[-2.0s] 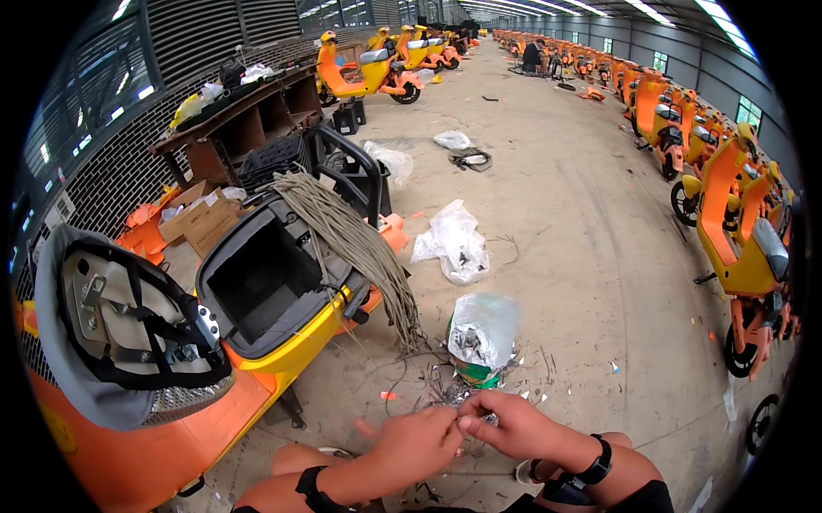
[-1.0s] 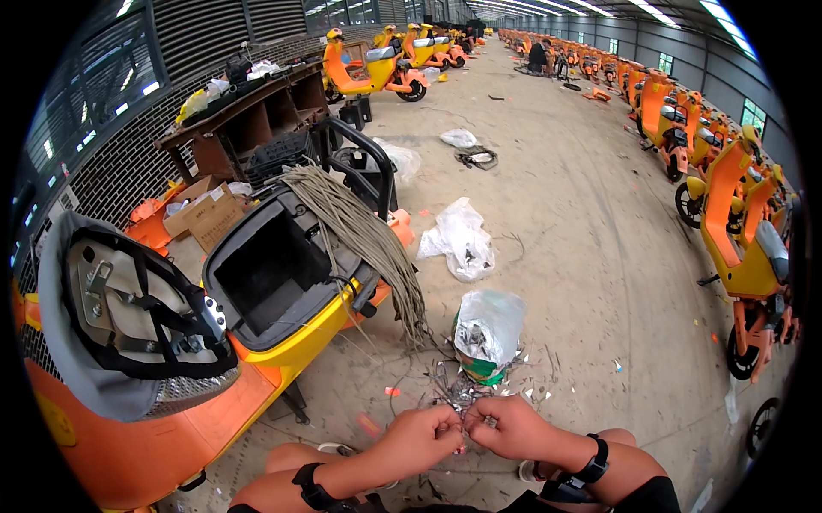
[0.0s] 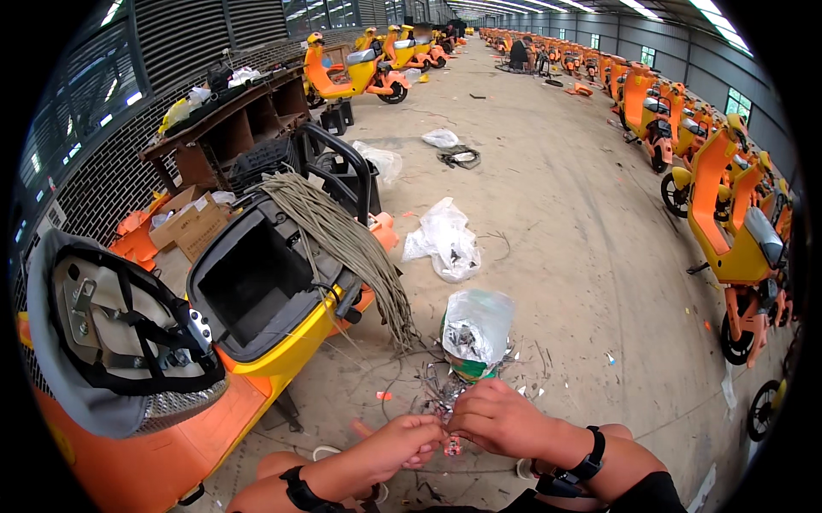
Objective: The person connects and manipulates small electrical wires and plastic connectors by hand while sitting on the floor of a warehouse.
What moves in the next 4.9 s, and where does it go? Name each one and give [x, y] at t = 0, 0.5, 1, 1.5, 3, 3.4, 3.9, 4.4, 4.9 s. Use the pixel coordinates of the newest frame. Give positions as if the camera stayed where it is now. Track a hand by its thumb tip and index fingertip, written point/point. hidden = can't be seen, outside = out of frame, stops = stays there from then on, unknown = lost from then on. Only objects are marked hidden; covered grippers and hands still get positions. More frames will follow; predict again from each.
thin electrical wire: [446, 427] [450, 420] [449, 420] [453, 426] [457, 418] [456, 414] [448, 421] stops
left hand: [443, 433]/[447, 440] [445, 431]/[444, 428] [442, 425]/[442, 427] [449, 429]/[451, 435] [455, 433]/[451, 426] [453, 427]/[448, 420] [451, 427]/[453, 432] [449, 419]/[451, 422] [449, 422]/[449, 423]
right hand: [464, 438]/[449, 426] [455, 427]/[456, 426] [454, 428]/[458, 418] [462, 427]/[462, 419] [459, 420]/[472, 428] [455, 415]/[462, 423] [461, 436]/[454, 421] [460, 424]/[459, 416] [458, 424]/[461, 415]

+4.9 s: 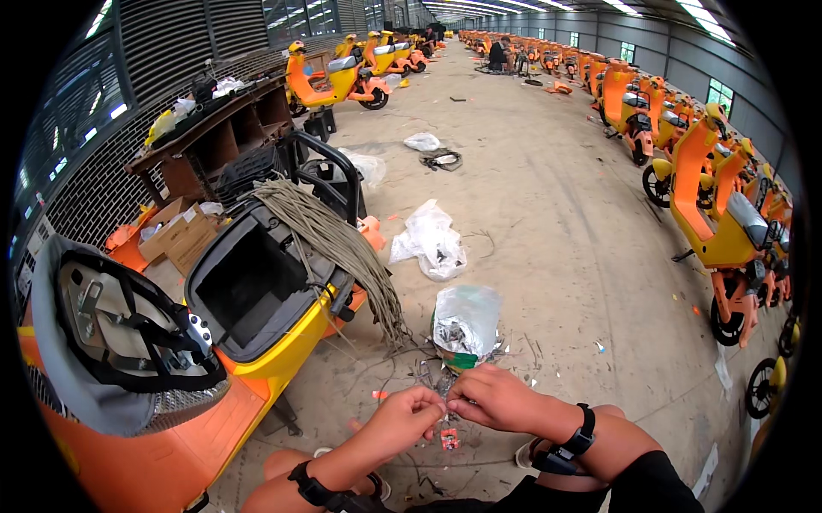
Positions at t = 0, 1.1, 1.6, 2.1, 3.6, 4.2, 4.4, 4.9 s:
left hand: [445, 408]/[445, 410] [427, 406]/[428, 410] [430, 411]/[431, 414] [437, 412]/[431, 406] [446, 422]/[438, 417] [441, 409]/[443, 416] [442, 410]/[441, 418] [450, 419]/[444, 412]
right hand: [453, 409]/[456, 401] [442, 413]/[435, 394] [451, 417]/[444, 407] [437, 398]/[445, 410] [453, 405]/[456, 418] [458, 412]/[453, 406] [455, 410]/[451, 404] [458, 410]/[459, 420]

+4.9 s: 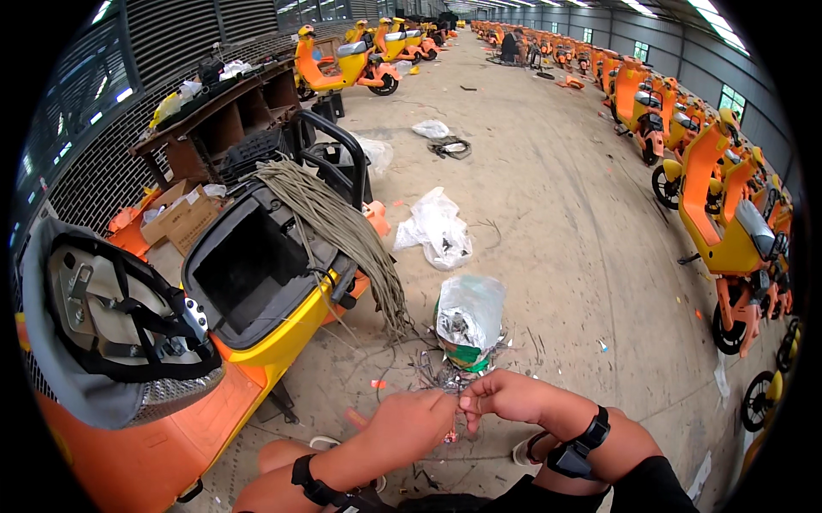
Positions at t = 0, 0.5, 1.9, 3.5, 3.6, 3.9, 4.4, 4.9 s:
right hand: [459, 406]/[459, 416] [456, 405]/[457, 396] [448, 403]/[453, 403] [456, 407]/[458, 398] [456, 406]/[458, 398] [453, 402]/[456, 415] [454, 411]/[456, 401] [452, 400]/[458, 412]

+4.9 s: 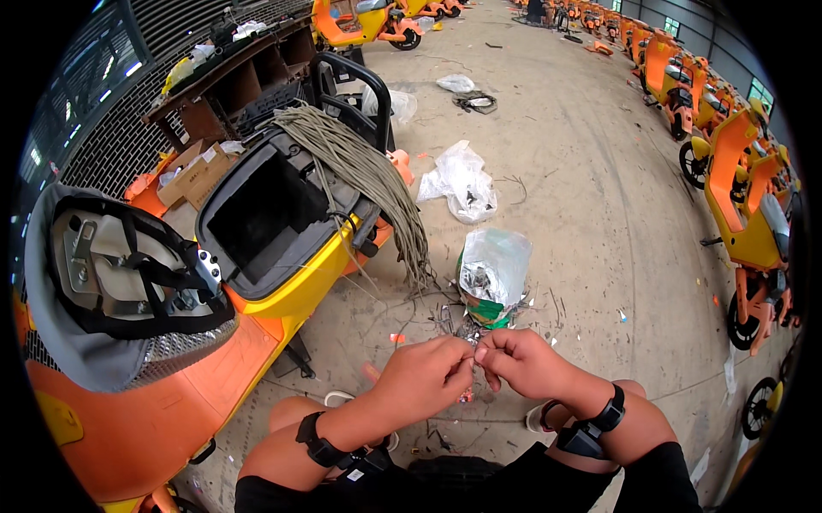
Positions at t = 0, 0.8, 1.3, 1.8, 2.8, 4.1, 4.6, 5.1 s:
thin electrical wire: [475, 353] [470, 354] [475, 356] [479, 354] [479, 350] [470, 352] [481, 352] [468, 337]
left hand: [470, 365]/[466, 358] [467, 362]/[464, 360] [472, 361]/[471, 365] [470, 368]/[468, 358] [471, 367]/[470, 357] [464, 359]/[460, 352] [471, 364]/[469, 356] [466, 346]/[460, 345]
right hand: [476, 356]/[481, 369] [474, 361]/[477, 351] [482, 360]/[482, 355] [481, 358]/[481, 372] [479, 349]/[481, 370] [474, 361]/[477, 350] [484, 352]/[485, 368] [471, 346]/[471, 334]

